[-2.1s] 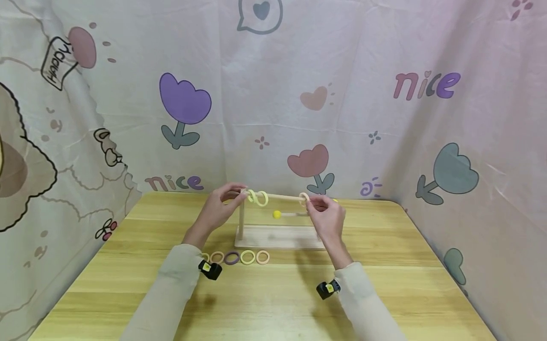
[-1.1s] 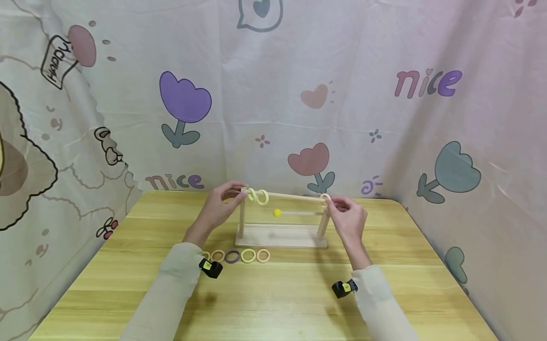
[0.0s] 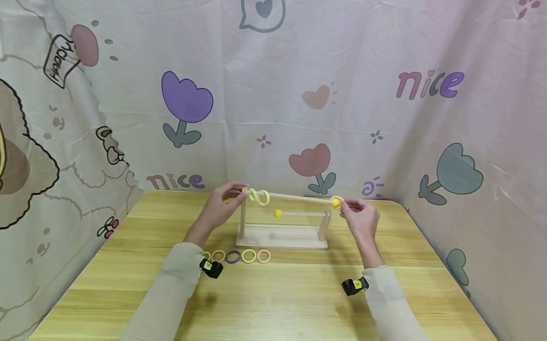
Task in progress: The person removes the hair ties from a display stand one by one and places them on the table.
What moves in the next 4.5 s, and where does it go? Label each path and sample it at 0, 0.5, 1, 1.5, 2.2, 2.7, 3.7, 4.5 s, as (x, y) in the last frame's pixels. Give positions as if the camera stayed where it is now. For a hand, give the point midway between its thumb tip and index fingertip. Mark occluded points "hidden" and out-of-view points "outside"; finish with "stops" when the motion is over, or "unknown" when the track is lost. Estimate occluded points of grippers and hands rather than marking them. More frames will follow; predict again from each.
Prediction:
peach hair tie: (338, 203) (344, 206) (339, 214) (319, 223) (308, 226) (300, 233) (283, 248) (278, 254)
right hand: (339, 202) (346, 207) (342, 214) (322, 223) (309, 227) (299, 233) (283, 248) (278, 254)

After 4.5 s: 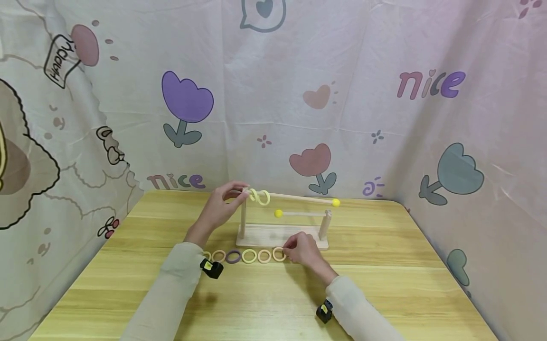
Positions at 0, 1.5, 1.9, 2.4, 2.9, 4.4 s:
yellow hair tie: (263, 197) (263, 197) (263, 197) (264, 197) (264, 197) (292, 199)
yellow hair tie: (253, 194) (253, 194) (253, 194) (253, 194) (253, 194) (281, 198)
right hand: (278, 254) (274, 215) (266, 203) (263, 200) (262, 201) (293, 202)

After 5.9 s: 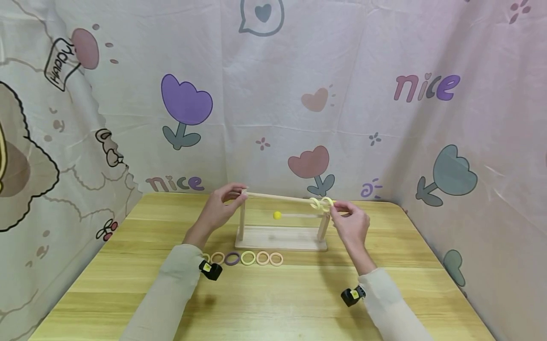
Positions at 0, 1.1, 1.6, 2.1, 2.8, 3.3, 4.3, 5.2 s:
yellow hair tie: (327, 204) (336, 205) (340, 214) (338, 219) (334, 227) (323, 233) (311, 240) (298, 247)
yellow hair tie: (315, 204) (327, 204) stops
right hand: (329, 206) (338, 211) (338, 217) (341, 221) (337, 230) (326, 235) (313, 242) (299, 248)

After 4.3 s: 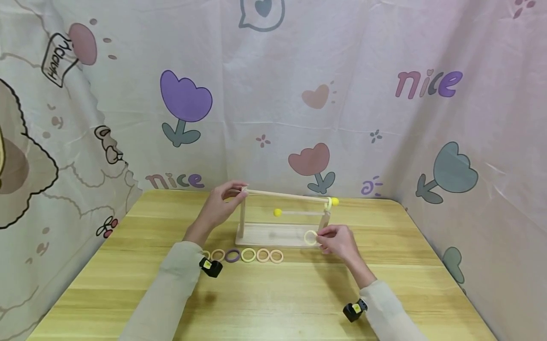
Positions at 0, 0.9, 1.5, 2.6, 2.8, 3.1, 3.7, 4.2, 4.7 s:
yellow hair tie: (311, 238) (298, 245) (293, 251) (290, 255) stops
right hand: (313, 240) (299, 246) (293, 251) (290, 257) (290, 257) (291, 257) (293, 256) (305, 237) (323, 213)

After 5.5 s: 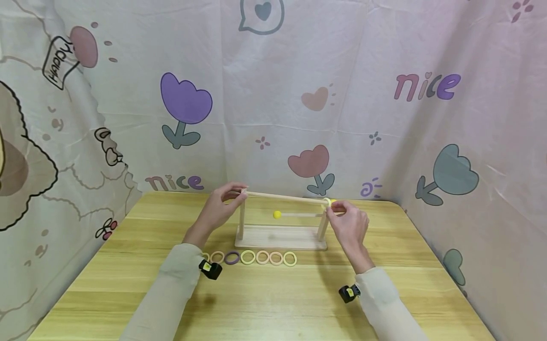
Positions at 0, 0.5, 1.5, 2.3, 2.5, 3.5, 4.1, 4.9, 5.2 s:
yellow hair tie: (327, 203) (330, 203) (334, 204) (337, 204) (340, 207) (345, 221) (339, 234) (328, 244) (323, 248)
right hand: (327, 207) (330, 206) (337, 203) (340, 202) (344, 204) (347, 218) (339, 232) (328, 241) (322, 245)

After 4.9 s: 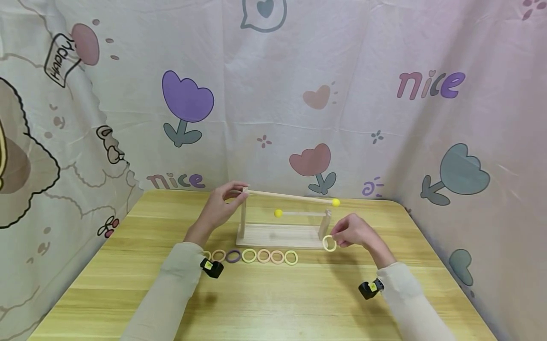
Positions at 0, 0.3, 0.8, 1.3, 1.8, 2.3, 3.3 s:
yellow hair tie: (330, 243) (324, 247) (319, 251) (315, 253) (310, 255) (307, 257) (305, 256)
right hand: (329, 240) (323, 244) (319, 248) (314, 250) (311, 253) (307, 254) (305, 255)

